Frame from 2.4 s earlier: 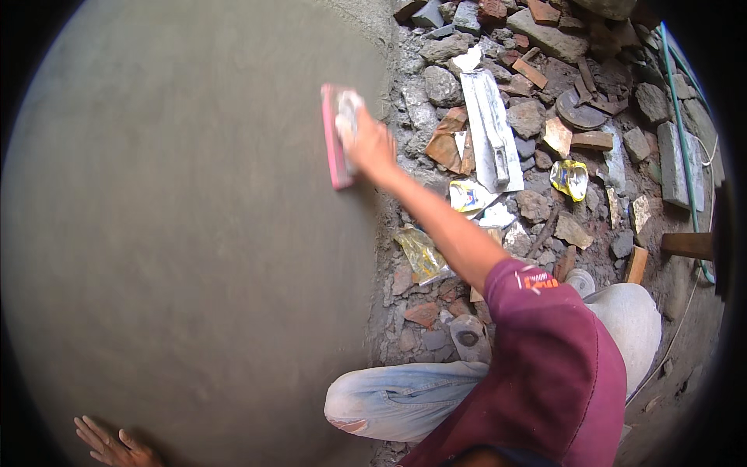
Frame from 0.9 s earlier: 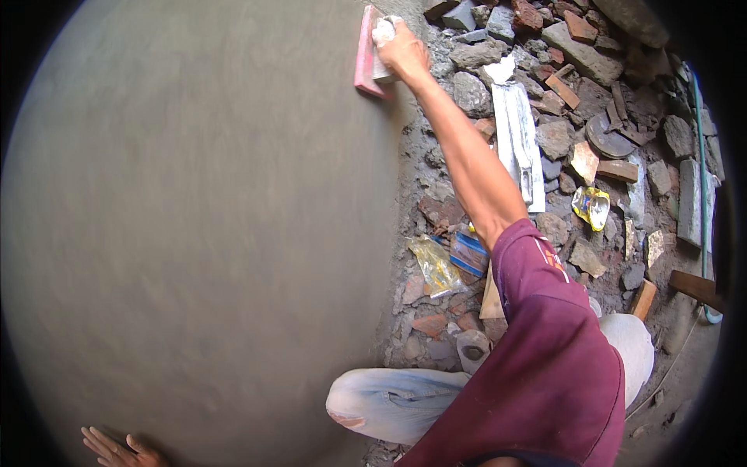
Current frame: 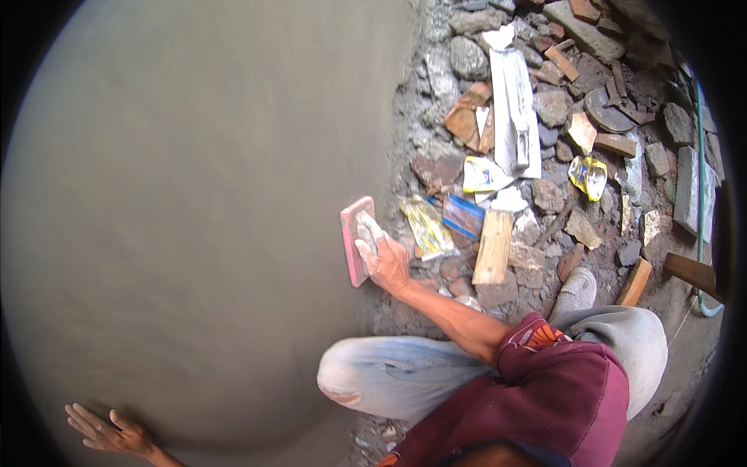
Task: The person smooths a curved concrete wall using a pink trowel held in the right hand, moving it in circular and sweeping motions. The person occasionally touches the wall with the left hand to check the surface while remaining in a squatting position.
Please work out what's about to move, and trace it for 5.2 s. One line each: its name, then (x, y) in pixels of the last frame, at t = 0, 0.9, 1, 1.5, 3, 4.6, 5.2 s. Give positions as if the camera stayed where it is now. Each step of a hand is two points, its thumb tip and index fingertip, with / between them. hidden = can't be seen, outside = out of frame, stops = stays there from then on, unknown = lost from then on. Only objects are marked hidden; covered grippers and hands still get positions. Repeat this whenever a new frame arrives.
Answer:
pink trowel: (361, 241) hidden outside (171, 34) hidden hidden hidden
left hand: (110, 411)/(73, 401) (320, 403)/(293, 386) (344, 388)/(315, 371) (348, 355)/(320, 334) (382, 279)/(370, 255) (393, 243)/(381, 226) (399, 236)/(387, 218)

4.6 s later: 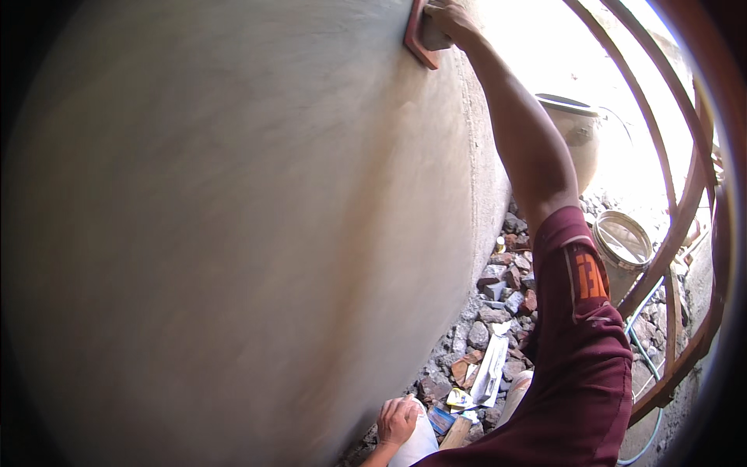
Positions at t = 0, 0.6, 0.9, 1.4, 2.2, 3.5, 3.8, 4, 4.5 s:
pink trowel: (425, 26) (378, 54) (334, 127) (305, 106) (279, 177) (449, 231) outside outside outside
left hand: (414, 406)/(410, 397) (420, 403)/(416, 393) (410, 402)/(406, 393) (411, 400)/(407, 391) (411, 400)/(406, 388) (434, 269)/(417, 223) (315, 36)/outside (205, 6)/outside outside
right hand: (427, 31)/(433, 26) (375, 52)/(380, 43) (336, 120)/(333, 99) (320, 84)/(322, 64) (292, 187)/(282, 158) (686, 138)/(686, 141) unknown

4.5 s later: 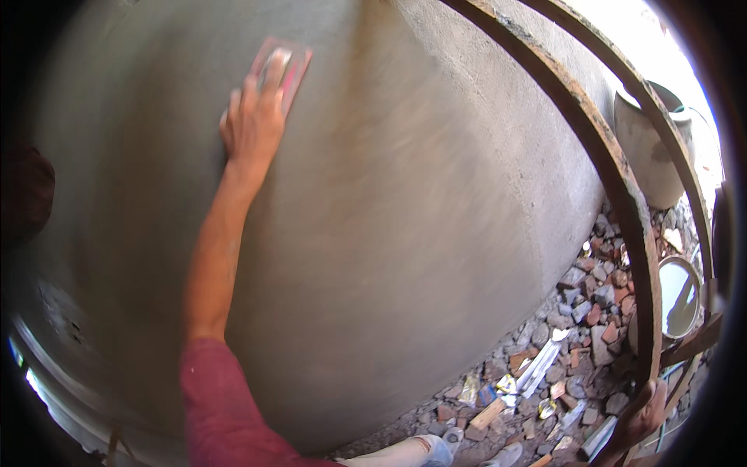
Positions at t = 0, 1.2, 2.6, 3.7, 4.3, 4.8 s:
pink trowel: (274, 85) (195, 73) (234, 63) (246, 18) outside (253, 17)
left hand: (278, 95)/(284, 57) (189, 70)/(185, 46) (236, 46)/(240, 22) (266, 7)/outside outside (264, 0)/outside

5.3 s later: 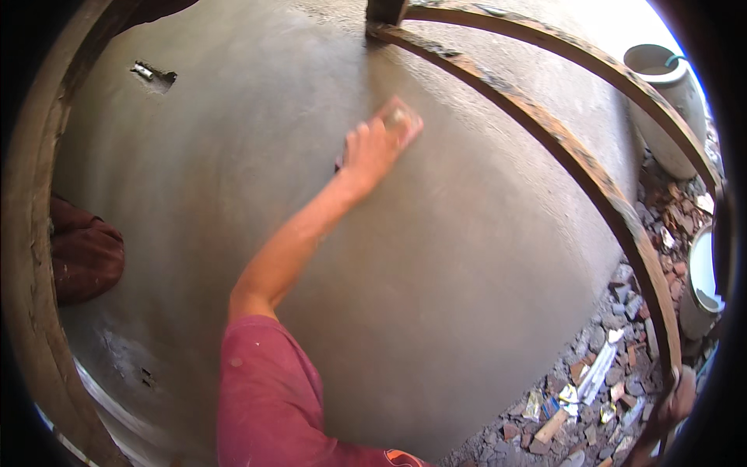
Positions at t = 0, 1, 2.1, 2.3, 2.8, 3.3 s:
pink trowel: (383, 138) (369, 85) (313, 98) (309, 191) (289, 202) (328, 247)
left hand: (396, 139)/(399, 128) (380, 73)/(371, 65) (319, 83)/(320, 72) (325, 172)/(328, 149) (300, 191)/(299, 165) (338, 245)/(348, 223)
right hand: (678, 372)/(679, 375) (675, 368)/(677, 382) (677, 352)/(678, 372) (687, 358)/(685, 376) (680, 359)/(687, 361) (688, 363)/(686, 344)

